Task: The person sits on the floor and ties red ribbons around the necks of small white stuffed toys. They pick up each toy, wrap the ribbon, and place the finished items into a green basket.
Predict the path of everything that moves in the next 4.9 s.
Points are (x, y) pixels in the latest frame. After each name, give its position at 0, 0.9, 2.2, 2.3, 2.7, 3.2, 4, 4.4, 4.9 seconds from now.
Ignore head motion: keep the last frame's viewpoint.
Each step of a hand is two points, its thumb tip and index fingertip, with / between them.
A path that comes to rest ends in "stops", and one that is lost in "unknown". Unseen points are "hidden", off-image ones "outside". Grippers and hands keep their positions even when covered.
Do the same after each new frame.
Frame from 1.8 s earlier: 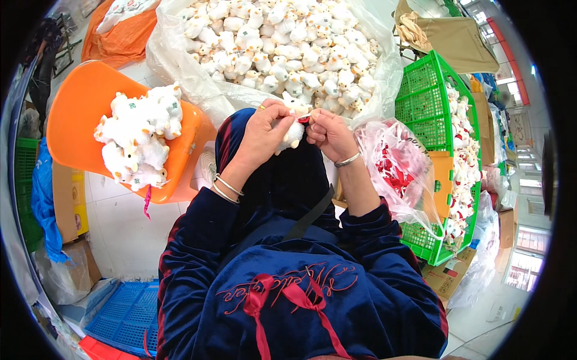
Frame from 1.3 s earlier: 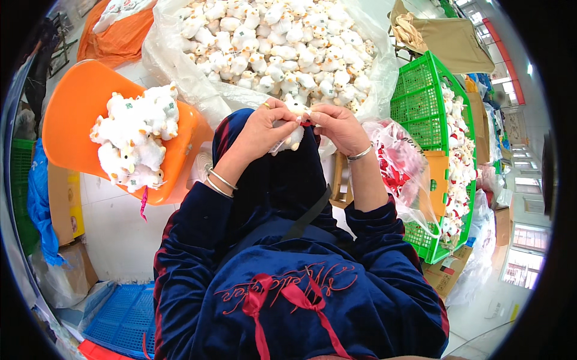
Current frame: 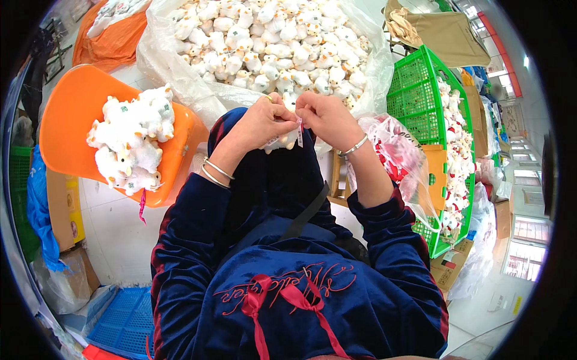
red cape with pink ribbon ties: (299, 124) (296, 124) (292, 126) (291, 126) (289, 117) (282, 120) (279, 127) (282, 127) (288, 142)
left hand: (297, 125)/(293, 124) (292, 114)/(286, 118) (289, 117)/(285, 117) (288, 117)/(285, 118) (282, 114)/(281, 114) (270, 111)/(272, 116) (282, 128)/(273, 126) (277, 132)/(271, 119) (278, 130)/(267, 136)
right hand: (300, 111)/(302, 112) (298, 122)/(296, 118) (295, 121)/(297, 117) (295, 121)/(297, 117) (297, 123)/(300, 118) (297, 137)/(301, 129) (299, 140)/(299, 135) (319, 135)/(324, 137) (298, 138)/(296, 134)

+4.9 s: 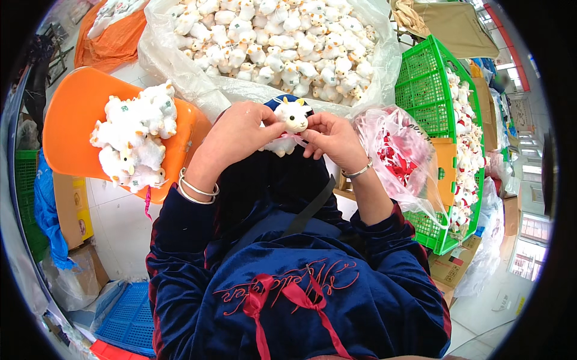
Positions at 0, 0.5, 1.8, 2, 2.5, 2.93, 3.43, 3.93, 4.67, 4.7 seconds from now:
small white plush goat: (289, 124) (289, 124) (282, 118) (281, 117) (279, 116) (278, 115) (280, 115) (282, 114) stops
red cape with pink ribbon ties: (291, 136) (287, 136) (285, 124) (285, 124) (286, 118) (283, 116) (285, 119) stops
left hand: (280, 125)/(269, 130) (277, 135)/(274, 127) (276, 120)/(274, 126) (275, 119)/(272, 123) (273, 113)/(270, 118) (271, 110)/(269, 115) (277, 120)/(272, 119) (279, 119)/(272, 116) (284, 112)/(270, 116) (284, 112)/(270, 117)
right hand: (301, 132)/(300, 128) (297, 134)/(298, 130) (294, 123)/(293, 122) (291, 125)/(291, 121) (295, 125)/(297, 119) (296, 130)/(294, 126) (295, 134)/(292, 129) (293, 121)/(295, 117) (287, 133)/(287, 129) (286, 134)/(286, 130)

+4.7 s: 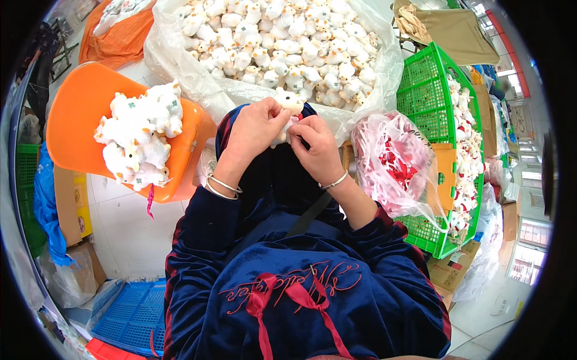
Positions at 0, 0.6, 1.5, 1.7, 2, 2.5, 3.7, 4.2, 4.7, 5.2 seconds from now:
red cape with pink ribbon ties: (294, 120) (290, 121) (291, 123) (290, 124) (289, 124) (290, 117) (276, 119) (285, 120) (283, 116) (277, 120)
left hand: (290, 115)/(276, 119) (291, 124)/(276, 120) (297, 125)/(280, 121) (297, 124)/(280, 121) (296, 124)/(279, 121) (282, 114)/(274, 117) (281, 117)/(265, 98) (277, 114)/(275, 104) (276, 110)/(269, 113) (270, 111)/(264, 121)
right hand: (292, 136)/(292, 132) (296, 121)/(297, 120) (303, 113)/(302, 119) (303, 114)/(302, 120) (300, 113)/(299, 119) (297, 111)/(300, 114) (295, 111)/(292, 121) stops

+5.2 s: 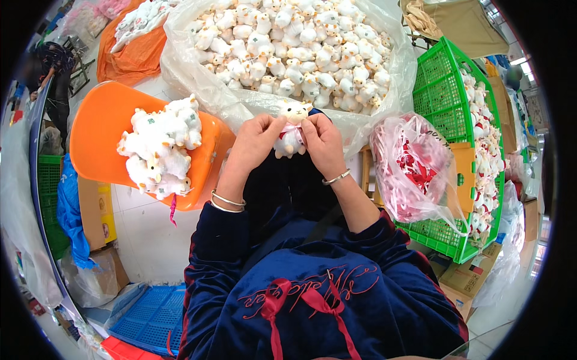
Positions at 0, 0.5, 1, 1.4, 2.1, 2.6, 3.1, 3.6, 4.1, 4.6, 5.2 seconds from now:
small white plush goat: (291, 128) (293, 127) (295, 128) (292, 128) (309, 140) hidden hidden hidden hidden hidden hidden
red cape with pink ribbon ties: (290, 130) (292, 130) (296, 125) (294, 122) (302, 143) hidden hidden hidden hidden hidden hidden
small white plush goat: hidden hidden hidden hidden hidden hidden (145, 147) (161, 145) (306, 158) (297, 150) (287, 165)
left hand: (283, 122)/(279, 131) (286, 130)/(279, 131) (286, 113)/(283, 118) (284, 112)/(277, 118) (300, 146)/(297, 136) (265, 148)/(268, 140) (170, 145)/(145, 130) (181, 149)/(154, 128) (310, 180)/(305, 141) (302, 166)/(296, 139) (293, 183)/(291, 151)
right hand: (303, 120)/(302, 129) (304, 119)/(303, 126) (293, 128)/(306, 132) (303, 116)/(301, 126) (307, 141)/(310, 110) (472, 155)/(462, 139) (379, 139)/(373, 136) (361, 148)/(358, 141) (315, 166)/(309, 148) (310, 176)/(313, 177) (402, 154)/(401, 159)

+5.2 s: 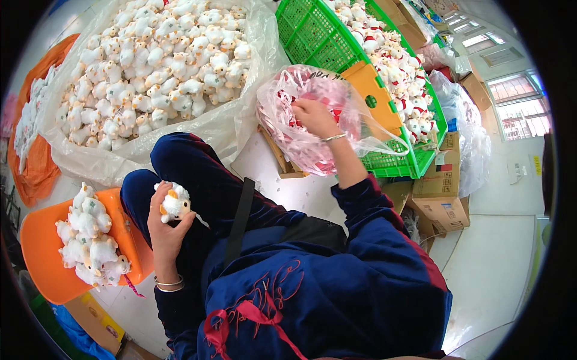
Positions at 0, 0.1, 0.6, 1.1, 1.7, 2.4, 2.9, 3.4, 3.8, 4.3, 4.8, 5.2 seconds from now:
small white plush goat: (175, 202) (176, 201) (168, 200) (164, 199) (220, 214) (237, 233) (226, 238) (216, 224) (220, 220) (217, 218) (224, 213) (225, 212)
red cape with pink ribbon ties: hidden hidden (322, 123) (326, 111) (256, 123) (171, 182) (201, 197) (229, 210) (226, 217) (231, 208) (237, 204) (241, 204)
left hand: (190, 214)/(170, 187) (192, 213)/(172, 185) (179, 209)/(161, 185) (176, 208)/(158, 185) (226, 229)/(217, 198) (242, 245)/(227, 218) (232, 249)/(213, 227) (218, 231)/(214, 222) (222, 233)/(219, 222) (204, 227)/(202, 225) (211, 227)/(208, 224) (214, 221)/(213, 216)
right hand: (289, 116)/(293, 120) (311, 127)/(316, 129) (320, 127)/(323, 126) (328, 108)/(327, 110) (260, 115)/(255, 116) (180, 182)/(184, 172) (221, 224)/(217, 223) (229, 216)/(226, 211) (229, 225)/(224, 212) (232, 223)/(233, 209) (229, 221)/(223, 206) (237, 225)/(229, 204)

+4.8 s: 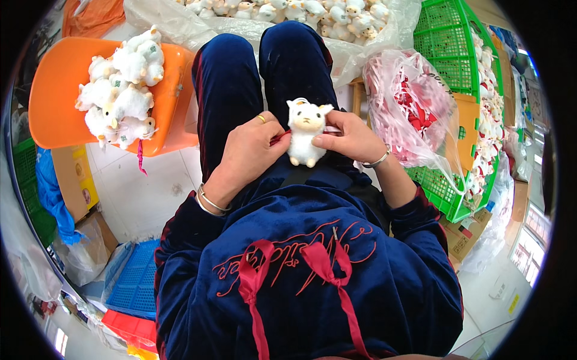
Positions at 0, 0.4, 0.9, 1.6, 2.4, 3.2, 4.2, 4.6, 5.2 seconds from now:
small white plush goat: (307, 132) (308, 132) (309, 131) (310, 129) (276, 129) (275, 128) (278, 128) (274, 126) (268, 126)
red cape with pink ribbon ties: (326, 131) (329, 135) (329, 133) (324, 133) (280, 134) (270, 133) (284, 124) (284, 130) (273, 128)
left hand: (283, 138)/(280, 133) (290, 134)/(291, 128) (291, 140)/(286, 137) (303, 135)/(300, 136) (280, 139)/(274, 137) (280, 136)/(280, 135) (279, 138)/(278, 133) (278, 138)/(277, 134) (270, 135)/(268, 131)
right hand: (310, 143)/(307, 125) (314, 151)/(313, 127) (314, 148)/(316, 130) (319, 142)/(327, 133) (288, 136)/(292, 134) (286, 129)/(279, 116) (304, 91)/(299, 100) (298, 120)/(295, 131) (277, 132)/(281, 127)

